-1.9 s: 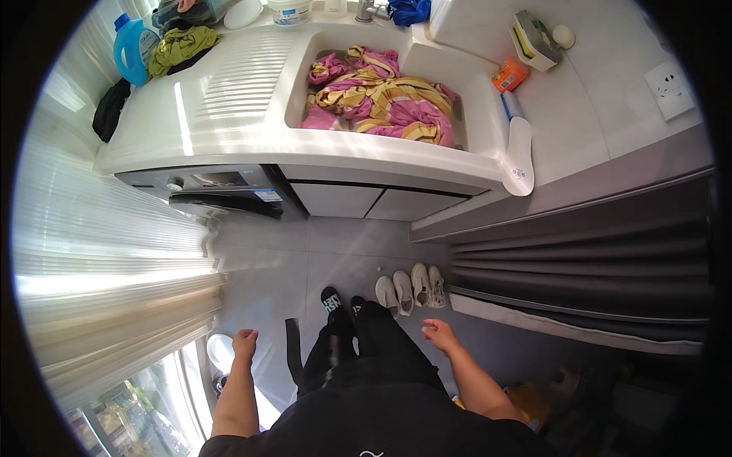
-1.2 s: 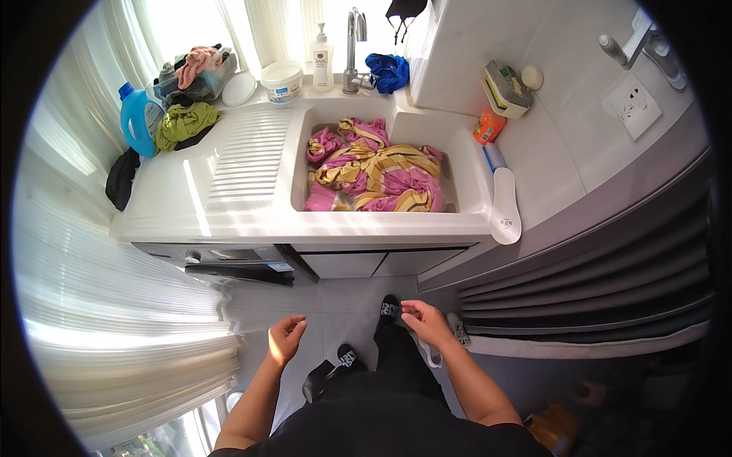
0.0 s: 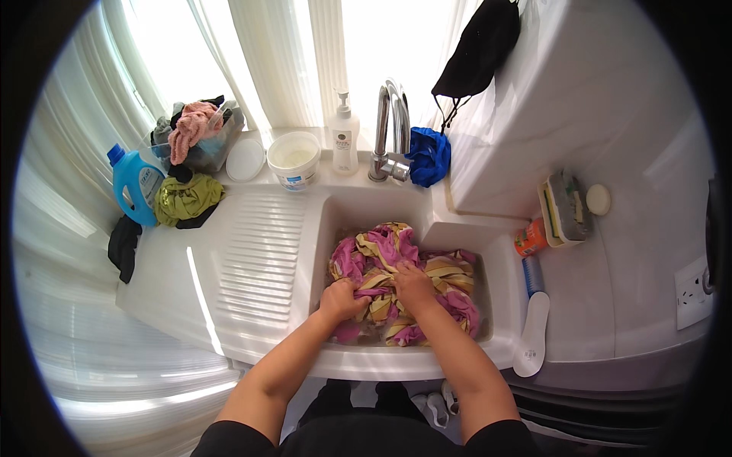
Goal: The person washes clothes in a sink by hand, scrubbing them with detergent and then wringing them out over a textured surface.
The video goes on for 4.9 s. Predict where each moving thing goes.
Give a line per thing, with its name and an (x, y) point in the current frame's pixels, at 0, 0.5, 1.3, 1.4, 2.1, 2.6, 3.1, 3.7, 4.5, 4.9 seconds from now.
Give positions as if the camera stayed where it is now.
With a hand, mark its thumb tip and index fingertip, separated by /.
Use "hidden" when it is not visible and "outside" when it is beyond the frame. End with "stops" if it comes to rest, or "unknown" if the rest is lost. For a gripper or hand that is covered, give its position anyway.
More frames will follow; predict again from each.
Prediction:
pink and yellow striped cloth: (395, 282) (387, 290) (395, 312) (390, 299) (398, 291) (399, 308) (393, 295) (399, 292) (392, 285) (405, 288)
left hand: (368, 298)/(357, 288) (349, 248)/(346, 240) (365, 245)/(357, 243) (361, 238)/(351, 242) (385, 299)/(367, 278) (366, 262)/(360, 261) (364, 220)/(371, 230) (374, 287)/(356, 271) (363, 228)/(355, 240) (404, 300)/(389, 294)
right hand: (393, 283)/(395, 277) (403, 283)/(410, 282) (381, 245)/(382, 241) (384, 237)/(387, 234) (384, 322)/(385, 281) (370, 277)/(378, 251) (380, 243)/(388, 219) (376, 315)/(378, 284) (386, 219)/(385, 228) (413, 304)/(417, 274)

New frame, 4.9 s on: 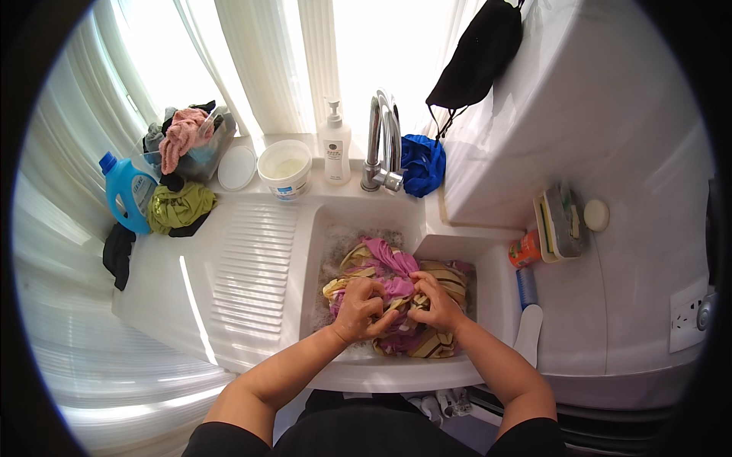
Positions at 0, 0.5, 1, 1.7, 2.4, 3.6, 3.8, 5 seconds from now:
pink and yellow striped cloth: (398, 297) (415, 301) (394, 304) (401, 303) (404, 305) (398, 306) (404, 307) (396, 310)
left hand: (395, 313)/(380, 306) (376, 291)/(370, 285) (357, 242)/(346, 240) (383, 269)/(376, 283) (359, 275)/(354, 284) (377, 311)/(360, 287) (368, 294)/(358, 290) (385, 257)/(389, 278)
right hand: (404, 316)/(409, 285) (370, 313)/(375, 283) (369, 241)/(382, 228) (405, 334)/(401, 315) (361, 301)/(375, 290) (371, 328)/(380, 287) (371, 320)/(373, 289) (427, 272)/(419, 286)

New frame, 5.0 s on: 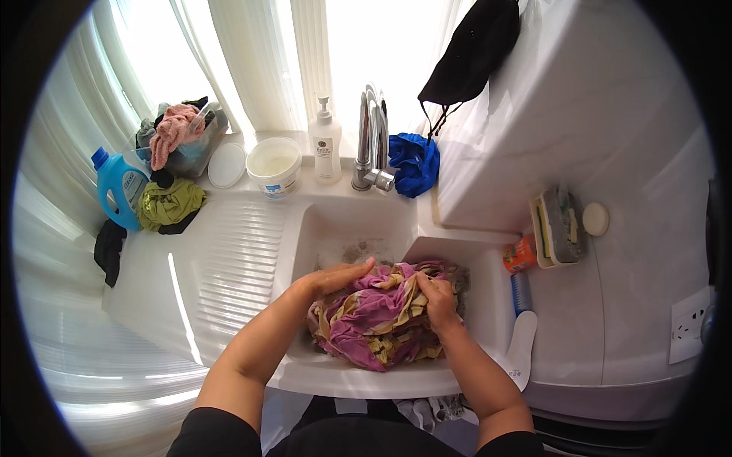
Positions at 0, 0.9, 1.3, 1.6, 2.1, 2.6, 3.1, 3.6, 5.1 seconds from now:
pink and yellow striped cloth: (384, 313) (393, 320) (388, 318) (380, 314) (387, 306) (400, 306) (387, 322) (389, 308) (383, 312)
left hand: (373, 258)/(377, 280) (356, 286)/(348, 286) (340, 277)/(331, 272) (333, 271)/(332, 285) (365, 219)/(354, 247) (365, 294)/(353, 294) (356, 277)/(345, 266) (355, 236)/(366, 255) (355, 263)/(354, 261)
right hand: (417, 274)/(408, 289) (362, 290)/(369, 291) (356, 259)/(367, 263) (348, 273)/(352, 273) (426, 307)/(420, 302) (371, 331)/(379, 306) (360, 279)/(368, 275) (407, 287)/(405, 293) (357, 243)/(369, 240)

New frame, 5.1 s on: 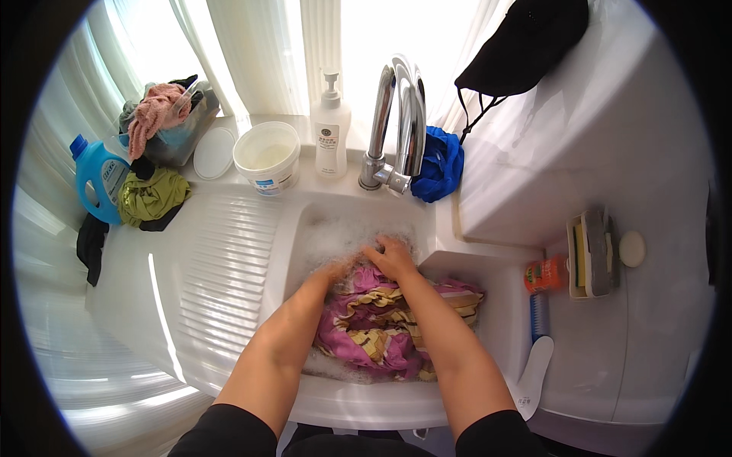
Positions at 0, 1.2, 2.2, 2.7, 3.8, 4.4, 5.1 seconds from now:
pink and yellow striped cloth: (387, 322) (398, 325) (380, 316) (416, 317) (386, 323) (376, 312) (404, 323)
left hand: (357, 266)/(357, 263) (366, 283)/(357, 304) (335, 282)/(312, 261) (396, 311)/(374, 241) (339, 292)/(341, 284) (312, 255)/(326, 247) (353, 264)/(363, 274)
right hand: (363, 247)/(375, 242) (364, 326)/(371, 306) (375, 272)/(381, 254) (509, 227)/(507, 183) (370, 278)/(369, 270) (371, 260)/(386, 261) (354, 288)/(361, 290)

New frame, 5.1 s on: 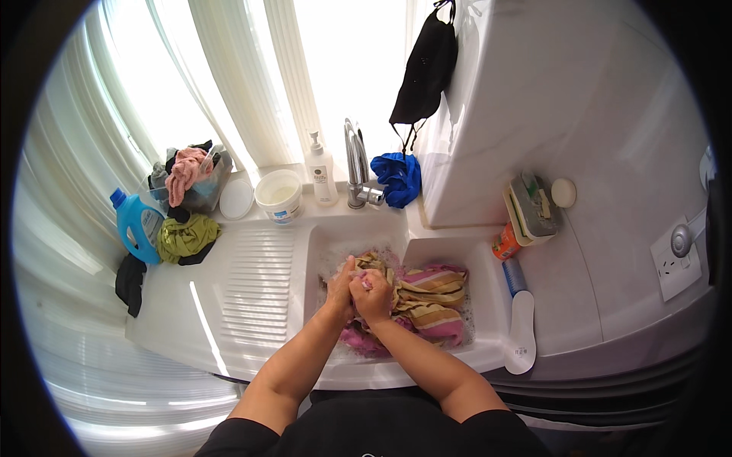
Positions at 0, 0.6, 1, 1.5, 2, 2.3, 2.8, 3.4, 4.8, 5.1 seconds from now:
pink and yellow striped cloth: (400, 303) (399, 300) (398, 299) (392, 304) (391, 310) (398, 331) (382, 298) (397, 300) (380, 296) (391, 313)
left hand: (353, 263)/(362, 270) (348, 271)/(356, 273) (348, 272)/(354, 269) (349, 265)/(358, 268) (352, 278)/(348, 273) (355, 286)/(352, 283) (316, 251)/(326, 253) (341, 261)/(350, 264) (334, 244)/(332, 247) (355, 273)/(348, 270)
right hand: (356, 280)/(363, 282) (347, 287)/(353, 288) (348, 282)/(351, 285) (372, 250)/(378, 256) (365, 279)/(367, 264) (374, 294)/(377, 293) (372, 277)/(381, 277) (335, 285)/(338, 281) (369, 243)/(381, 246) (362, 273)/(372, 266)

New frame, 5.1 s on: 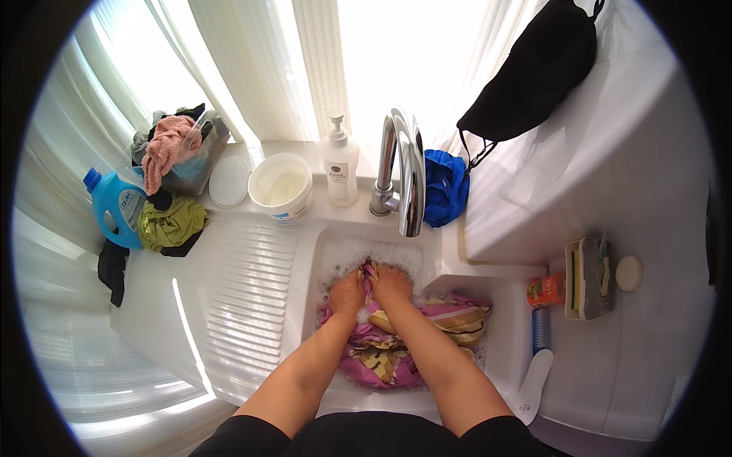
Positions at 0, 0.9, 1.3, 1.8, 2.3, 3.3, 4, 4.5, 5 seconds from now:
pink and yellow striped cloth: (396, 331) (407, 329) (411, 331) (407, 334) (408, 335) (393, 325) (388, 326) (394, 346) (399, 336)
left hand: (363, 281)/(354, 274) (343, 273)/(362, 277) (354, 283)/(366, 289) (358, 286)/(368, 290) (357, 294)/(368, 298) (355, 288)/(355, 267) (339, 271)/(344, 262) (345, 312)/(359, 297) (330, 269)/(348, 276)
right hand: (370, 281)/(383, 274) (343, 307)/(350, 300) (356, 297)/(360, 302) (365, 284)/(366, 293) (344, 317)/(350, 322) (370, 298)/(375, 273) (378, 292)/(388, 270) (428, 322)/(419, 319) (371, 309)/(385, 308)

